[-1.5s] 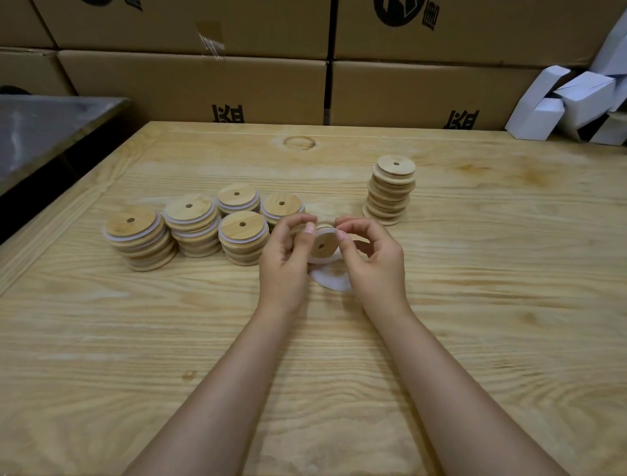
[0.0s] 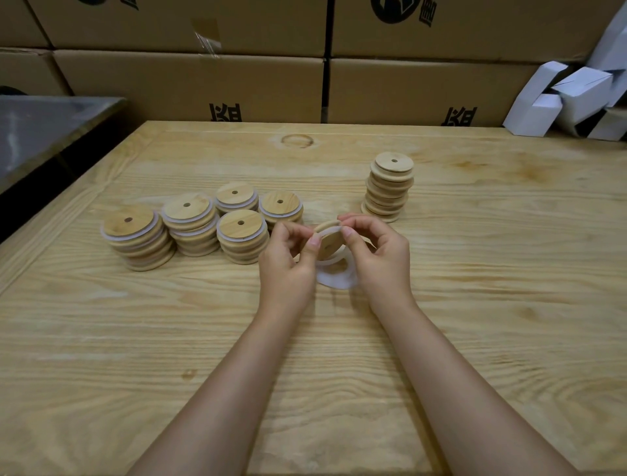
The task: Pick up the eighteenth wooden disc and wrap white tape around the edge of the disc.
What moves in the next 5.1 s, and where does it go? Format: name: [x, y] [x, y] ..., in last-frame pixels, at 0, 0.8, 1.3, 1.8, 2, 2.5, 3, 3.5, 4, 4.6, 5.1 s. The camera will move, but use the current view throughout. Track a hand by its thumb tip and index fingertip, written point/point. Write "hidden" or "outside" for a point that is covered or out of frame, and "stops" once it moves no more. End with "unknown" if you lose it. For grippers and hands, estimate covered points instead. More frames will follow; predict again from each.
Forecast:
wooden disc with center hole: [328, 241] [326, 241] [326, 243] [320, 241] [317, 239] [339, 256] [335, 254] [326, 250] [327, 244] [328, 243] [318, 237]
white tape ring: [331, 245] [329, 246] [328, 247] [322, 243] [318, 241] [338, 258] [335, 255] [328, 251] [327, 245] [328, 244] [319, 237]
left hand: [318, 235]/[312, 235] [306, 235]/[306, 234] [306, 234]/[305, 233] [295, 229]/[297, 233] [290, 227]/[292, 232] [328, 234]/[331, 234] [317, 232]/[323, 235] [305, 230]/[313, 229] [306, 226]/[310, 225] [307, 224]/[311, 224] [293, 223]/[298, 221]

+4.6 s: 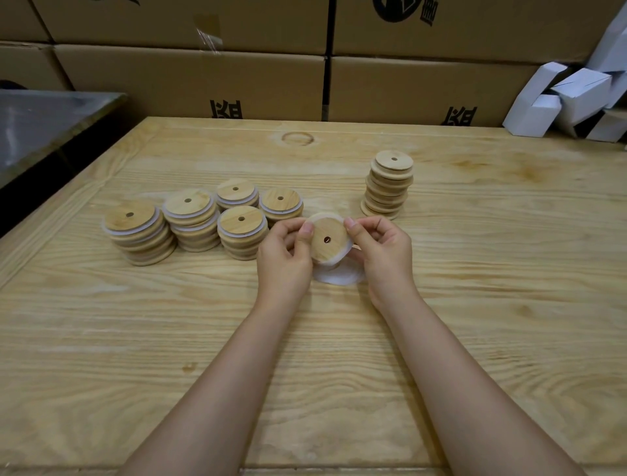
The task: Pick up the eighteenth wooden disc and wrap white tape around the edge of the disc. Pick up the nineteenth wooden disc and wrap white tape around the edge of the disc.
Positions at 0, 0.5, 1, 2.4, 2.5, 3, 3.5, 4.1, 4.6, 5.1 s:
wooden disc with center hole: [327, 239] [318, 234] [328, 233] [314, 233] [312, 233] [305, 242] [307, 238] [323, 197] [279, 194] [279, 193]
white tape ring: [327, 240] [319, 234] [328, 233] [315, 234] [313, 235] [306, 244] [308, 240] [323, 199] [279, 196] [279, 195]
left hand: [307, 221]/[311, 221] [293, 220]/[298, 218] [303, 220]/[309, 219] [296, 217]/[304, 220] [295, 218]/[302, 217] [293, 226]/[310, 228] [288, 223]/[305, 222] [276, 223]/[293, 218] stops
right hand: [344, 223]/[349, 228] [342, 226]/[345, 235] [349, 222]/[351, 226] [340, 226]/[340, 244] [340, 227]/[340, 236] [341, 230]/[330, 229] [336, 227]/[328, 221] [343, 190]/[339, 194] [298, 180]/[292, 202] [364, 146]/[383, 123]

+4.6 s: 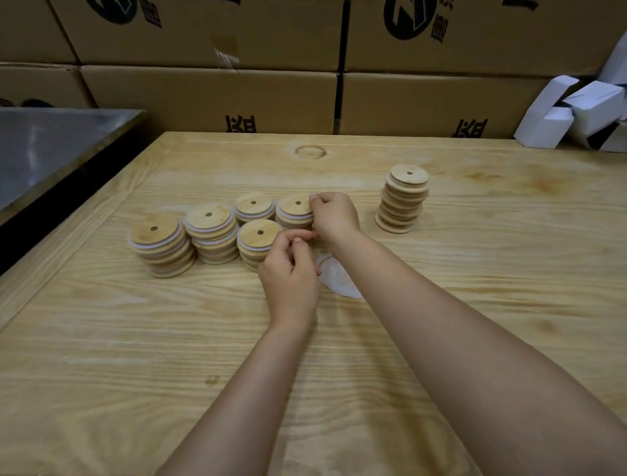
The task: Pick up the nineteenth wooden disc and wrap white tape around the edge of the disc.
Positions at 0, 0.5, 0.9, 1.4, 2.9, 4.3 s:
wooden disc with center hole: [409, 177] [407, 176] [406, 176] [415, 194] [322, 241] [346, 251]
white tape ring: hidden hidden hidden hidden [352, 266] [347, 251]
left hand: [294, 239]/[312, 234] [295, 241]/[313, 236] [296, 241]/[314, 237] [298, 239]/[317, 235] [317, 243]/[315, 218] [331, 238]/[334, 240]
right hand: [314, 194]/[308, 215] [380, 161]/[399, 139] [390, 183]/[401, 168] [392, 203]/[415, 179] [366, 259]/[366, 243] [360, 240]/[360, 232]

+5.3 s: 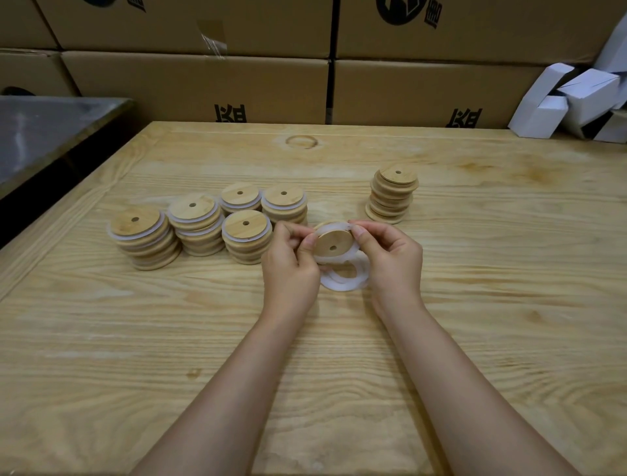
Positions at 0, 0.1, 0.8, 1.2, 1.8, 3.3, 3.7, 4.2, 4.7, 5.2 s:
wooden disc with center hole: [332, 242] [333, 242] [330, 242] [329, 240] [322, 240] [323, 241] [325, 245] [323, 244] [330, 246] [319, 242]
white tape ring: [334, 242] [335, 243] [333, 243] [331, 241] [324, 242] [324, 243] [325, 245] [324, 246] [331, 248] [320, 243]
left hand: [307, 235]/[312, 234] [310, 236]/[314, 236] [306, 233]/[309, 233] [308, 231]/[303, 225] [310, 228]/[315, 222] [316, 230]/[315, 223] [324, 234]/[321, 222] [318, 235]/[315, 220] [332, 241]/[327, 222] [318, 235]/[311, 208]
right hand: [354, 230]/[352, 225] [354, 231]/[352, 227] [350, 230]/[350, 225] [348, 229]/[348, 227] [346, 227]/[346, 228] [344, 230]/[348, 230] [340, 233]/[339, 228] [345, 233]/[346, 233] [347, 231]/[347, 229] [338, 234]/[337, 230]

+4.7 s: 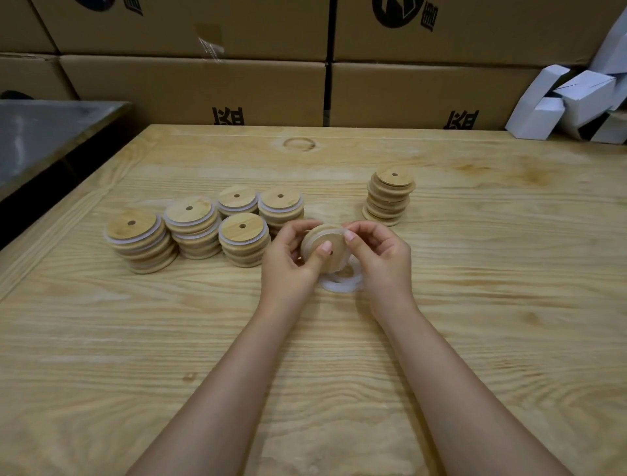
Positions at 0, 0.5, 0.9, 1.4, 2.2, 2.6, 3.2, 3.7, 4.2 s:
wooden disc with center hole: [326, 249] [315, 245] [318, 241] [318, 243] [316, 242] [316, 244] [309, 253] [304, 257] [304, 262]
white tape ring: [327, 250] [316, 246] [319, 243] [319, 245] [317, 244] [318, 245] [310, 253] [305, 255] [304, 260]
left hand: [329, 243]/[323, 225] [314, 237]/[307, 211] [314, 244]/[317, 221] [313, 237]/[315, 219] [306, 236]/[308, 219] [301, 228]/[308, 220] [303, 238]/[318, 229] [305, 253]/[320, 237] [307, 259]/[327, 244]
right hand: [344, 234]/[343, 232] [334, 236]/[333, 232] [343, 235]/[343, 234] [333, 237]/[336, 233] [338, 236]/[339, 237] [347, 234]/[337, 230] [343, 237]/[335, 231] [348, 245]/[335, 242] [341, 248]/[327, 245]

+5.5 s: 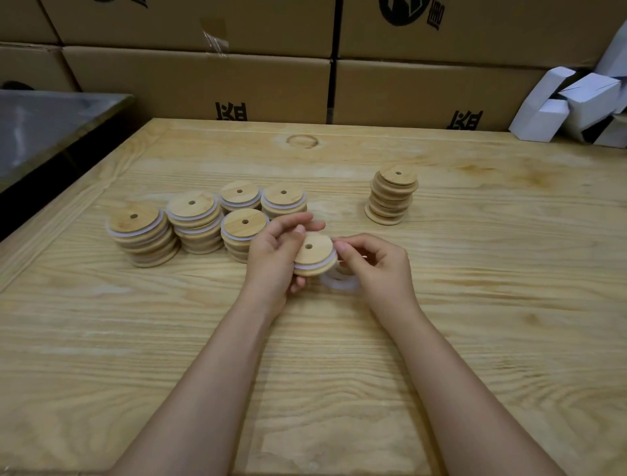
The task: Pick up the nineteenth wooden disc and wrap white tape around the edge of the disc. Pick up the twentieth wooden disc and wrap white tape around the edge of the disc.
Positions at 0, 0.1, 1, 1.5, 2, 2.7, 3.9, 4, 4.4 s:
wooden disc with center hole: [312, 253] [316, 251] [325, 216] stops
white tape ring: [313, 255] [317, 253] [325, 218] stops
wooden disc with center hole: [398, 177] [398, 177] [398, 177] [398, 177] [396, 177] [363, 208] [305, 236] stops
left hand: [303, 227]/[313, 218] [303, 224]/[315, 214] [312, 226]/[313, 240] [313, 239]/[317, 244] [312, 241]/[320, 244] [312, 225]/[325, 232] [303, 232]/[305, 203] [302, 230]/[302, 199] [305, 230]/[310, 204]
right hand: [336, 245]/[330, 244] [338, 243]/[332, 238] [345, 200]/[343, 204] [336, 211]/[348, 211] [379, 190]/[398, 171] [341, 228]/[367, 206] [362, 246]/[360, 245] [363, 242]/[358, 240] [354, 238]/[348, 239]

